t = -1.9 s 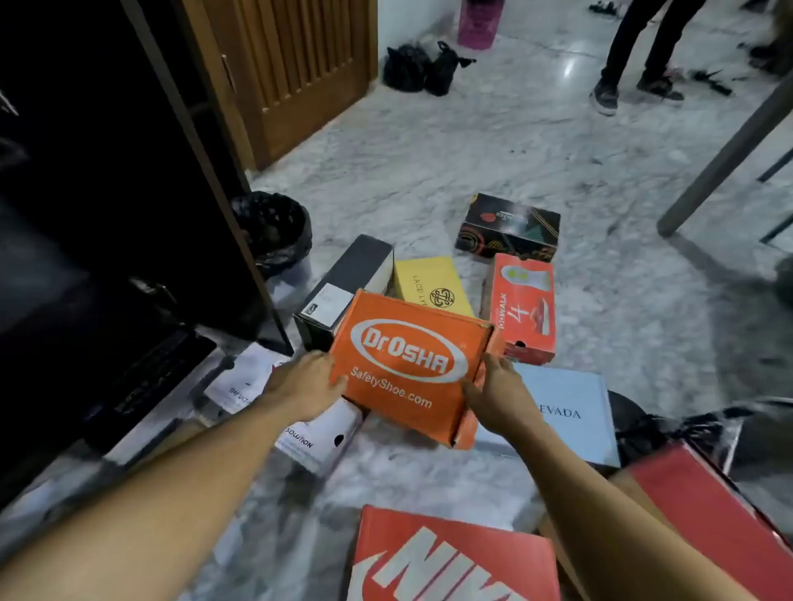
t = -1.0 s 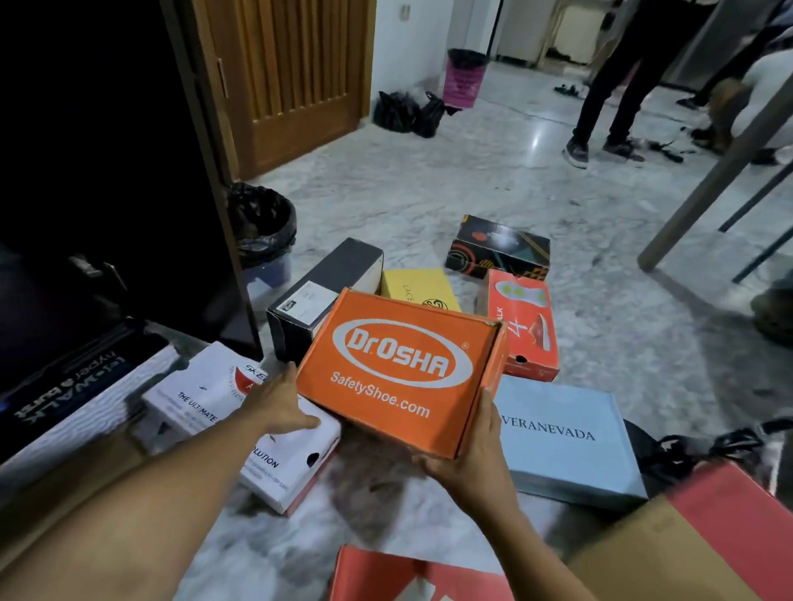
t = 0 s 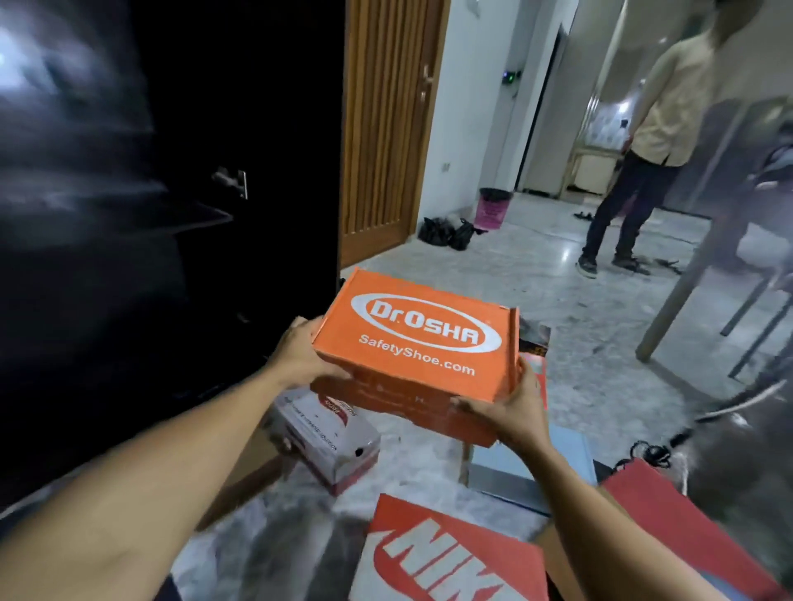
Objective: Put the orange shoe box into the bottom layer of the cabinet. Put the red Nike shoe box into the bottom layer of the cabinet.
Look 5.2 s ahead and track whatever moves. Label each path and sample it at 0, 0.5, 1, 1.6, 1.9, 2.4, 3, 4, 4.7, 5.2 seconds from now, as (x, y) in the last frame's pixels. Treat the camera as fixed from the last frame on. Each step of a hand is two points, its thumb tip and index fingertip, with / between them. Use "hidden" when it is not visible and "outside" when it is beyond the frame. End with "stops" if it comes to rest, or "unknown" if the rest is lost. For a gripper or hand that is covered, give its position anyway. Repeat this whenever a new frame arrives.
orange Dr.OSHA shoe box: (415, 349) (212, 339) (140, 341) (77, 380) (79, 379) (48, 369) (40, 367) (74, 382) stops
red Nike shoe box: (449, 560) (449, 560) (449, 560) (449, 560) (449, 560) (449, 560) (449, 560) (449, 560) (449, 560) (442, 586)
left hand: (349, 381)/(334, 326) (130, 364)/(109, 318) (78, 379)/(39, 350) (50, 427)/(3, 411) (54, 400)/(4, 419) (36, 414)/outside (76, 392)/outside (314, 413)/(287, 384) (414, 537)/(402, 495) outside/(375, 517)
right hand: (452, 403)/(502, 358) (282, 355)/(351, 298) (196, 346)/(244, 302) (134, 379)/(162, 345) (131, 377)/(169, 349) (107, 370)/(134, 341) (138, 360)/(151, 339) (346, 398)/(383, 354) (535, 559)/(564, 537) outside/(542, 600)

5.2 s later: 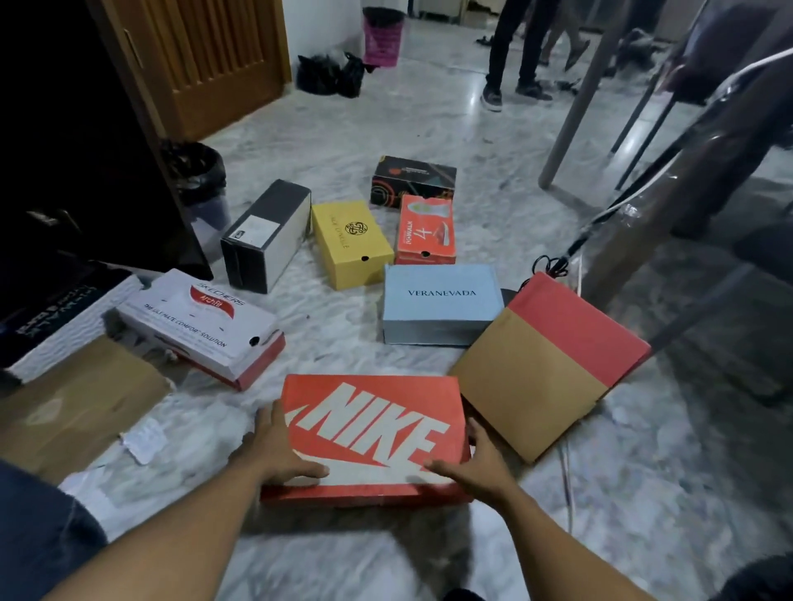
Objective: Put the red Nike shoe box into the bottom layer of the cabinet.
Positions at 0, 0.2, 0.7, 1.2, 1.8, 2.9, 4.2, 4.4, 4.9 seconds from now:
red Nike shoe box: (369, 436) (373, 435) (327, 393) (8, 454) outside outside outside outside outside
left hand: (335, 469)/(284, 400) (330, 498)/(287, 412) (290, 431)/(255, 383) outside outside outside outside outside outside
right hand: (427, 470)/(457, 421) (428, 504)/(461, 419) (393, 438)/(419, 389) (99, 447)/(182, 337) outside outside outside outside outside/(22, 203)

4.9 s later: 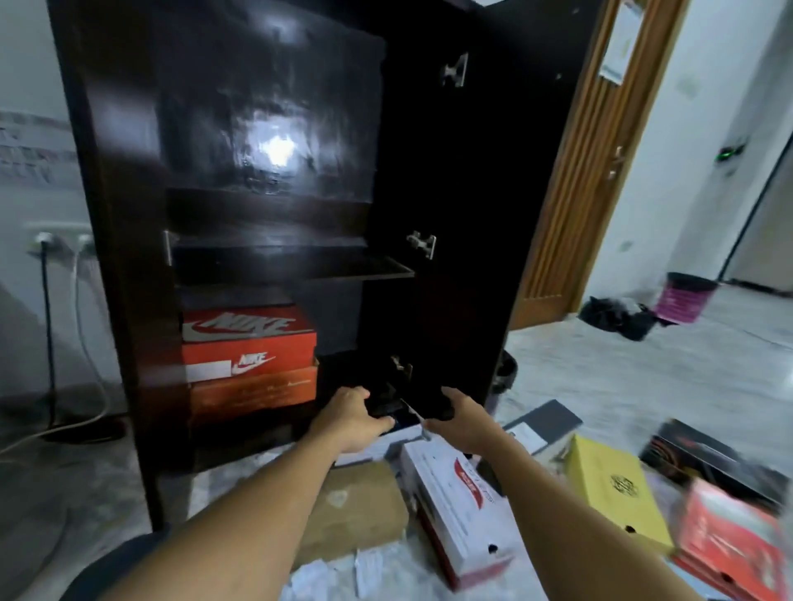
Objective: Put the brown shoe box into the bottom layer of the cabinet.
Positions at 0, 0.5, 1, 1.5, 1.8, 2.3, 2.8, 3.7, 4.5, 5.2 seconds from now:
left hand: (394, 417)/(366, 392) (564, 520)/(552, 478) outside outside outside outside outside/(569, 568) outside outside outside
right hand: (423, 419)/(444, 386) (608, 565)/(642, 529) outside outside outside outside outside outside outside outside

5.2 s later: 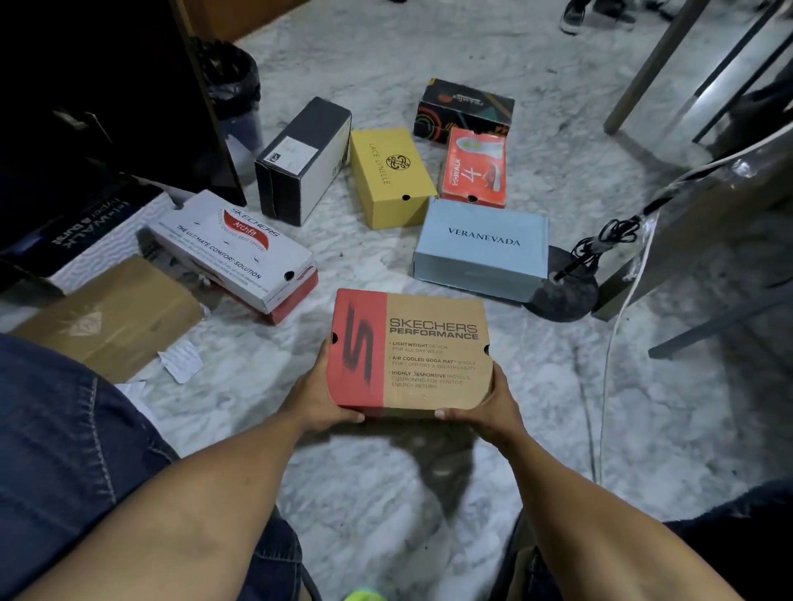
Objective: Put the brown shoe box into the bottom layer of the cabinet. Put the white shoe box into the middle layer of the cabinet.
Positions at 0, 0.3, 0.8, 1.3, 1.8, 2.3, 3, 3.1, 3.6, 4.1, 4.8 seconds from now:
brown and red Skechers shoe box: (409, 351) (386, 314) (163, 203) outside outside outside outside outside outside stops
left hand: (369, 422)/(331, 330) (343, 401)/(278, 309) (54, 353)/outside outside outside outside outside outside outside outside (163, 246)/(118, 206)
right hand: (438, 415)/(478, 359) (413, 391)/(458, 316) (200, 264)/(237, 174) outside outside outside outside outside outside (132, 218)/(139, 147) (229, 276)/(287, 240)

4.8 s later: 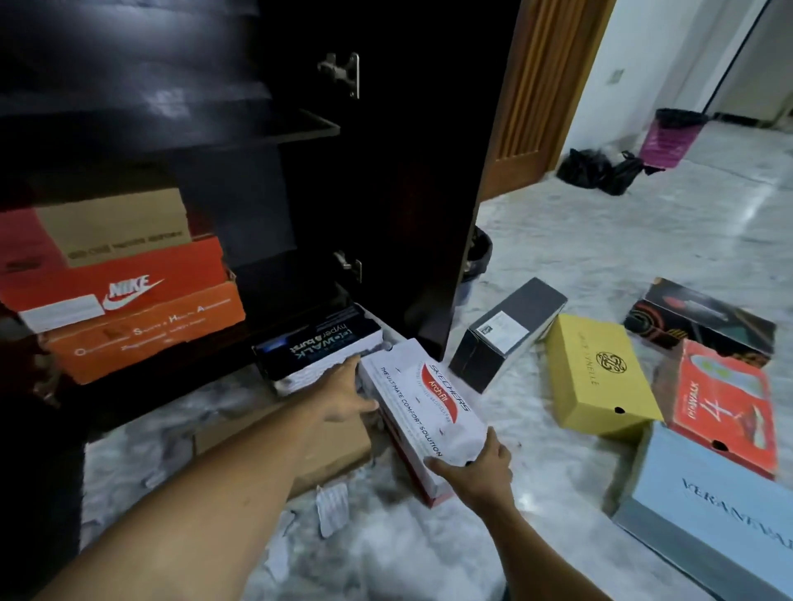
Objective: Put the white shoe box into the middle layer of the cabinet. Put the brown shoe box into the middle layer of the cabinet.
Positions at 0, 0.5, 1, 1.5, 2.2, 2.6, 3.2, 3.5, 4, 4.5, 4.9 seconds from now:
white and red Skechers shoe box: (421, 415) (432, 419) (453, 407) (389, 311) (264, 102) (270, 74) (272, 69) (269, 72) (265, 79) stops
brown shoe box with diamond logo: (316, 449) (316, 449) (316, 449) (316, 449) (316, 449) (316, 449) (316, 449) (316, 449) (316, 449) (316, 449) (286, 445)
left hand: (375, 403)/(354, 351) (383, 401)/(373, 340) (400, 402)/(398, 359) (314, 315)/(295, 258) (197, 73)/(143, 63) (275, 83)/(220, 55) (268, 101)/(235, 71) (268, 102)/(234, 73) (258, 182)/(240, 161) (252, 403)/(220, 394) (257, 510)/(194, 463)
right hand: (422, 461)/(483, 430) (427, 470)/(477, 434) (463, 455)/(517, 425) (416, 369)/(475, 310) (304, 95)/(361, 76) (327, 67)/(335, 78) (288, 120)/(297, 94) (289, 133)/(300, 101) (313, 187)/(328, 169) (331, 391)/(352, 364) (322, 473)/(354, 404)

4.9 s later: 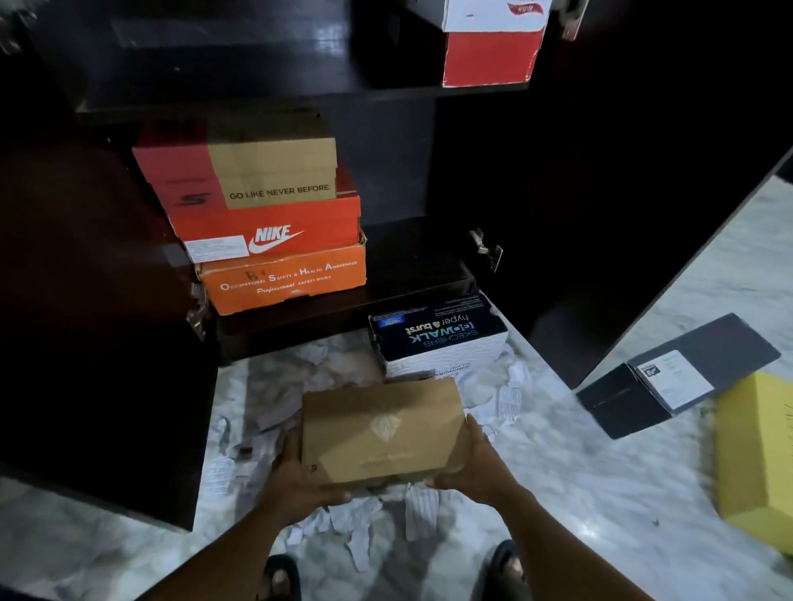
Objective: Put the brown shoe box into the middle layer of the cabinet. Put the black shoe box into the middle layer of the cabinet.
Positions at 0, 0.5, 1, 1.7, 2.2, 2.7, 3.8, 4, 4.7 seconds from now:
brown shoe box with diamond logo: (384, 431) (392, 398) (462, 139) outside outside outside stops
black and white GoWalk shoe box: (437, 335) (437, 335) (437, 335) (437, 335) (437, 335) (437, 335) (437, 335) (441, 337) (438, 315)
left hand: (350, 497)/(299, 423) (354, 459)/(321, 410) (396, 197)/(329, 128) outside outside outside (424, 229)/(410, 213) (424, 316)/(391, 297) (418, 345)/(386, 308)
right hand: (422, 485)/(464, 412) (429, 444)/(467, 376) (536, 201)/(655, 82) outside outside (501, 22)/outside (493, 260)/(514, 236) (489, 326)/(504, 305) (475, 342)/(498, 296)

